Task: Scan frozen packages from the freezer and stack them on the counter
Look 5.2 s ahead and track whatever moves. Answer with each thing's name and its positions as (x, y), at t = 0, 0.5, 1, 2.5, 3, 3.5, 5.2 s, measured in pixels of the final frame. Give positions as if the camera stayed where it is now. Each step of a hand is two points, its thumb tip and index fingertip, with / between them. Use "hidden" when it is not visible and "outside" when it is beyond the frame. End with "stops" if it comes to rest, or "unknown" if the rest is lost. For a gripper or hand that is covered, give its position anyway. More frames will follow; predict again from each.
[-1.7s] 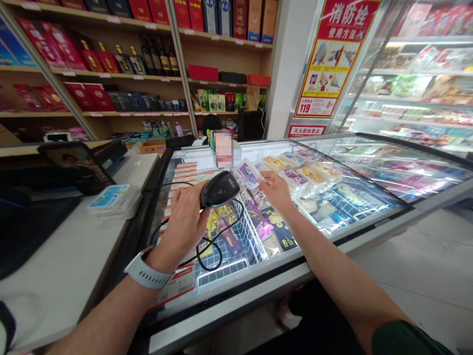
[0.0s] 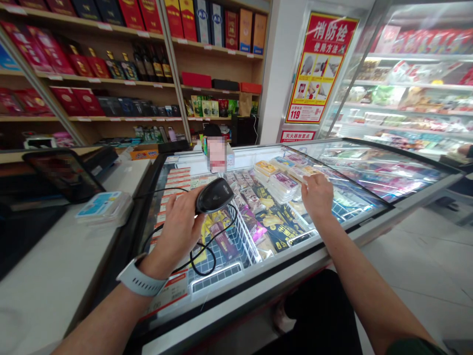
black barcode scanner: (215, 195) (214, 196) (215, 195) (211, 192) (209, 191) (206, 190) (210, 192)
left hand: (202, 210)/(206, 189) (202, 211)/(205, 190) (200, 211)/(205, 190) (196, 210)/(199, 186) (193, 210)/(196, 182) (189, 212)/(193, 183) (194, 210)/(198, 187)

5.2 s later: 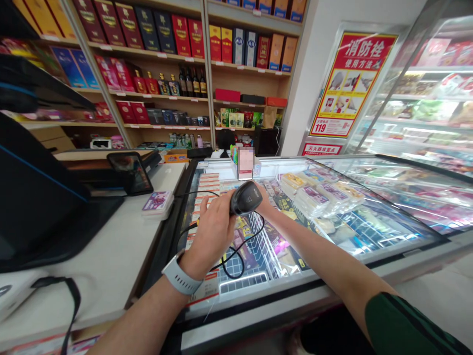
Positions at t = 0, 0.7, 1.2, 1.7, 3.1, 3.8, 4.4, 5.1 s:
clear pack with blue label: hidden (265, 195) (266, 197) (267, 196) (270, 186) (269, 186) (282, 178) (298, 179)

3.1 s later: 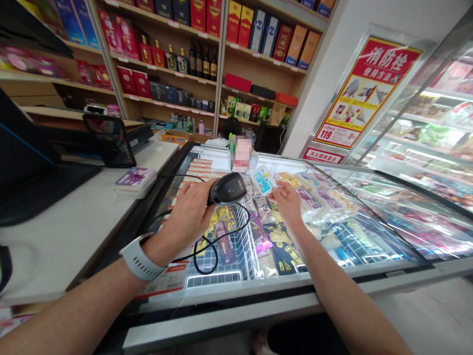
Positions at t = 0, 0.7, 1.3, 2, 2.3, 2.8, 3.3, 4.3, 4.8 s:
black barcode scanner: (228, 188) (229, 190) (227, 191) (228, 191) (230, 191) (230, 190) (233, 191) (234, 195) (235, 197)
clear pack with blue label: (262, 181) (261, 181) (276, 176) (293, 180) (291, 179) (295, 180) stops
clear pack with purple label: (134, 177) (134, 177) (134, 177) (134, 177) (134, 177) (134, 177) (134, 177) (140, 181) (192, 174)
left hand: (213, 202)/(219, 182) (213, 205)/(219, 184) (212, 202)/(218, 185) (212, 204)/(220, 186) (212, 203)/(220, 185) (213, 204)/(221, 184) (214, 207)/(225, 185) (215, 208)/(225, 185) (217, 210)/(227, 188)
right hand: (273, 188)/(275, 184) (272, 187)/(275, 184) (287, 183)/(286, 177) (298, 187)/(294, 188) (297, 186)/(293, 182) (264, 193)/(261, 189) (205, 179)/(202, 171) (146, 194)/(136, 183) (193, 182)/(191, 172)

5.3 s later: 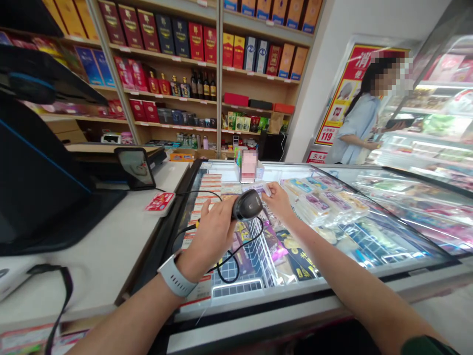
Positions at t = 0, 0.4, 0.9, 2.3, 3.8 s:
clear pack with purple label: (259, 192) (270, 201) (271, 198) (272, 192) (326, 208)
right hand: (262, 195)/(263, 191) (278, 204)/(276, 191) (280, 199)/(281, 199) (280, 195)/(283, 196) (325, 213)/(321, 206)

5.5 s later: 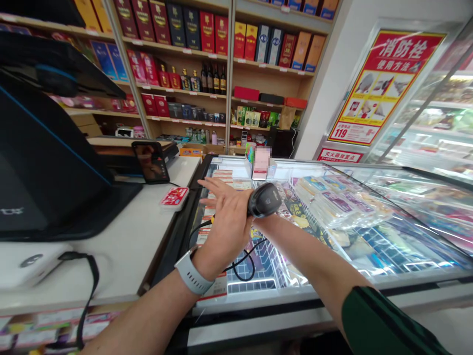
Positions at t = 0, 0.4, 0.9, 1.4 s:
clear pack with red label: (175, 196) (174, 196) (189, 193) hidden
right hand: (202, 201)/(200, 182) (174, 215)/(170, 197) (187, 204)/(187, 191) unknown

